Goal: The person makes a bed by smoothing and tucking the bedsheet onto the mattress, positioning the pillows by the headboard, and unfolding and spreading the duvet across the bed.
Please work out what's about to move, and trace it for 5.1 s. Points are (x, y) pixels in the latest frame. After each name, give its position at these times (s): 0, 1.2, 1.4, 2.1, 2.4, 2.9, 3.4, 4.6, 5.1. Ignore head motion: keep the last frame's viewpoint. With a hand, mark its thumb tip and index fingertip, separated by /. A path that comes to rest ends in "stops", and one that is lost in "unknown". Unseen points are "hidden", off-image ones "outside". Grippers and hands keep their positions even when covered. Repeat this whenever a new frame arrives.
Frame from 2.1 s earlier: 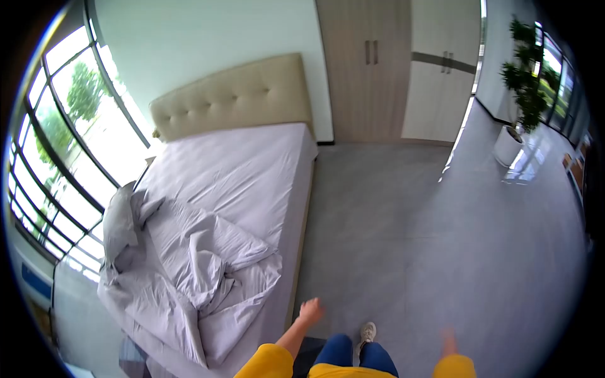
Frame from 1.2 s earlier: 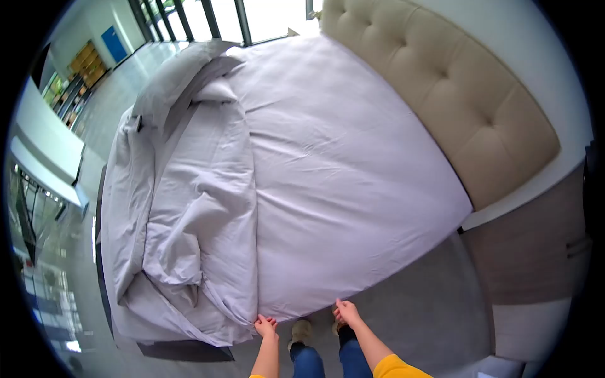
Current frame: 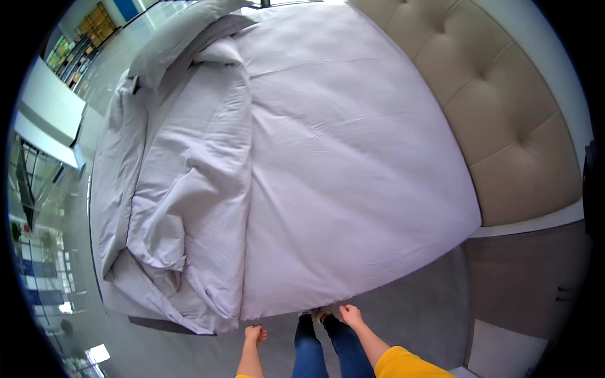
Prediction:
lavender bedsheet: (336, 165) (362, 102) (358, 104) (352, 103) (342, 109) (346, 97) (339, 92) (335, 84) (329, 87)
left hand: (256, 324)/(258, 327) (424, 144)/(418, 130) (414, 130)/(405, 117) (411, 135)/(398, 122) unknown
right hand: (341, 306)/(341, 312) (448, 141)/(452, 138) (444, 133)/(446, 135) (444, 132)/(445, 135) (447, 131)/(444, 137) (442, 122)/(445, 121) (417, 92)/(423, 90) (407, 77)/(410, 72) (406, 77)/(410, 72)

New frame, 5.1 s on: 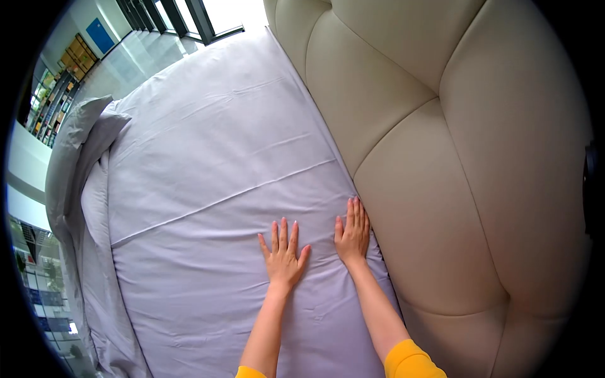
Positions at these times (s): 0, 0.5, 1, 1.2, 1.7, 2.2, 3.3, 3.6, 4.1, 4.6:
lavender bedsheet: (232, 208) (232, 204) (233, 204) (230, 204) (228, 201) (225, 202) (228, 202) (231, 205) (240, 239) (247, 269)
right hand: (340, 219)/(352, 201) (342, 191)/(357, 184) (345, 203)/(358, 193) (343, 194)/(358, 188) (309, 191)/(321, 171) (323, 176)/(339, 163) (356, 261)/(367, 241) (363, 272)/(375, 252) (378, 337)/(391, 319) outside

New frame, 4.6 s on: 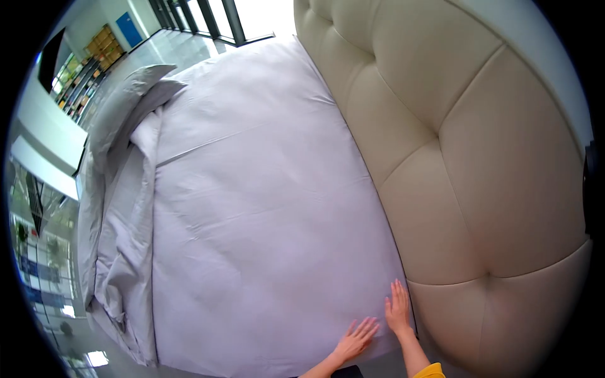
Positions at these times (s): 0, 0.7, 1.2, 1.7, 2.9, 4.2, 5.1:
lavender bedsheet: (265, 198) (244, 225) stops
left hand: (370, 340)/(375, 323) (256, 375)/(246, 362) outside unknown

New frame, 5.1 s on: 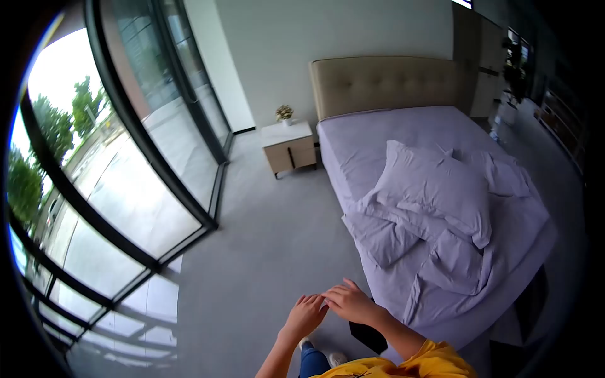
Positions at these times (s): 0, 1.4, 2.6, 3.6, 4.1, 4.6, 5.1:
left hand: (326, 308)/(323, 297) (317, 95)/(321, 90) (364, 119)/(365, 116) stops
right hand: (328, 302)/(325, 295) (334, 96)/(336, 96) (374, 114)/(377, 113) (373, 116)/(375, 114) (378, 114)/(380, 113) stops

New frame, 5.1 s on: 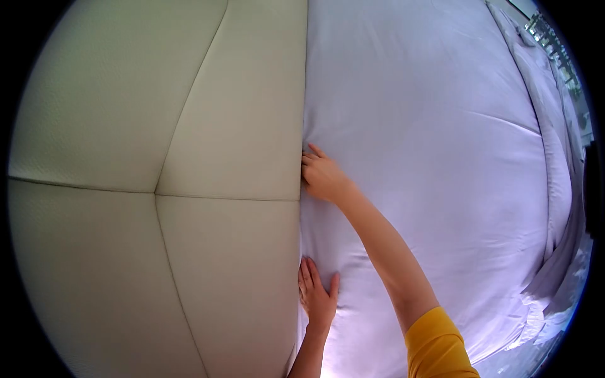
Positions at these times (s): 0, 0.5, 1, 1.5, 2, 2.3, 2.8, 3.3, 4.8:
lavender bedsheet: (425, 180) (415, 175) (428, 177) (426, 202) (429, 212) (434, 211) (440, 229) (430, 250) (423, 290)
right hand: (305, 182)/(300, 168) (309, 148)/(301, 132) (312, 206)/(304, 190) (320, 267)/(303, 255) (308, 268)/(298, 257) (307, 265)/(300, 253) (318, 295)/(307, 281) (317, 327)/(300, 319) (316, 369)/(303, 362)

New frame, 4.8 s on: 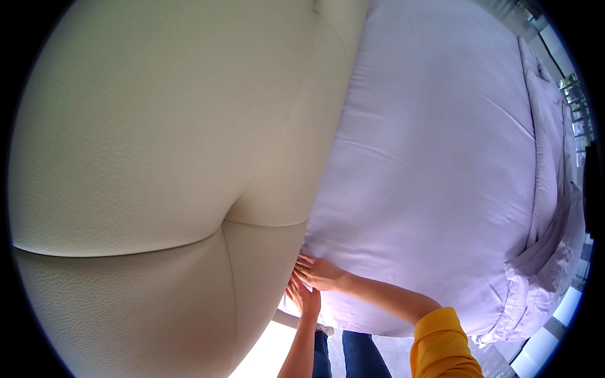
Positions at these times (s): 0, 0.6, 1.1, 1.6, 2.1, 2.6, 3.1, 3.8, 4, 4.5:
lavender bedsheet: (430, 175) (432, 177) (434, 180) (429, 180) (434, 173) (430, 171) (426, 166) (431, 160) (430, 160) (431, 171)
left hand: (315, 279)/(290, 269) (306, 300)/(284, 292) (300, 294)/(282, 286) (292, 300)/(280, 295) (298, 297)/(282, 286) (324, 276)/(315, 264) (340, 207)/(322, 191) (333, 223)/(317, 205) (329, 239)/(315, 220) (312, 287)/(300, 269)
right hand: (306, 276)/(295, 265) (299, 273)/(291, 261) (298, 286)/(287, 275) (297, 286)/(289, 276) (296, 286)/(288, 278) (327, 198)/(324, 175) (323, 191)/(318, 172) (315, 182)/(313, 173) (322, 178)/(316, 175) (360, 292)/(362, 273)

